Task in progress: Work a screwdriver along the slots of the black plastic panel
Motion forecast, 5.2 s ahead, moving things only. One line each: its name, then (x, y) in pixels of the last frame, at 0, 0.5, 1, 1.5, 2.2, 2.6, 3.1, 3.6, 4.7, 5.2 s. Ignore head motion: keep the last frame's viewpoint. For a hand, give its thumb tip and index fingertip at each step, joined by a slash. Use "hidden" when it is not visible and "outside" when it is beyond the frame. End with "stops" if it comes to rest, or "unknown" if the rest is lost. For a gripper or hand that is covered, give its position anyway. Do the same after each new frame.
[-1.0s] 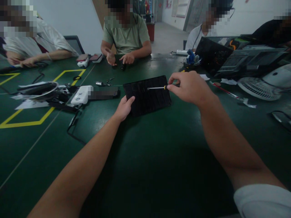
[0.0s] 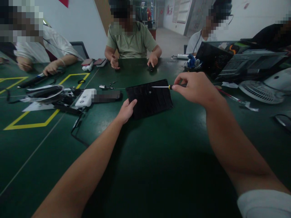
black and yellow screwdriver: (170, 87) (169, 90) (167, 90) stops
right hand: (173, 88)/(174, 87) (173, 91)/(171, 88) (170, 91)/(170, 88) (170, 91)/(169, 90) (171, 95)/(171, 92) (172, 93)/(172, 89) (173, 94)/(172, 91) (172, 94)/(171, 91) (170, 93)/(172, 92) (169, 92)/(172, 91)

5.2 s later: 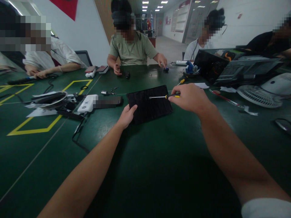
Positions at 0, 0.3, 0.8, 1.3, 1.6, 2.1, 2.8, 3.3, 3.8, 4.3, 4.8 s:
black and yellow screwdriver: (167, 97) (166, 97) (167, 97) (167, 97) (167, 97) (166, 96) (167, 97) (167, 98) (167, 99) (168, 94) (176, 89)
left hand: (138, 105)/(139, 104) (137, 105)/(139, 104) (137, 105)/(138, 103) (138, 105)/(138, 104) (138, 105)/(139, 103) (137, 105)/(138, 103) (138, 105)/(139, 103) (138, 105)/(139, 103) (138, 105)/(139, 104) (138, 105)/(138, 103) (142, 109)/(137, 102)
right hand: (169, 97)/(171, 96) (169, 98)/(171, 96) (168, 97)/(171, 96) (170, 99)/(170, 95) (170, 99)/(171, 96) (170, 99)/(170, 96) (170, 98)/(172, 97) (169, 98)/(172, 100) (172, 102)/(173, 100) (170, 96)/(173, 97) (173, 94)/(174, 96)

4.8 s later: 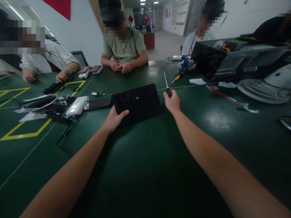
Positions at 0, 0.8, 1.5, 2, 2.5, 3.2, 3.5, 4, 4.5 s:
black and yellow screwdriver: (167, 88) (176, 95) (174, 97) (169, 99) (165, 97) (156, 91) (156, 93) (151, 94) (151, 94)
right hand: (165, 94)/(166, 96) (165, 98)/(170, 102) (165, 101)/(169, 100) (165, 105)/(170, 102) (162, 103)/(167, 101) (158, 92)/(165, 91) (162, 95)/(161, 92) (153, 94)/(155, 94) unknown

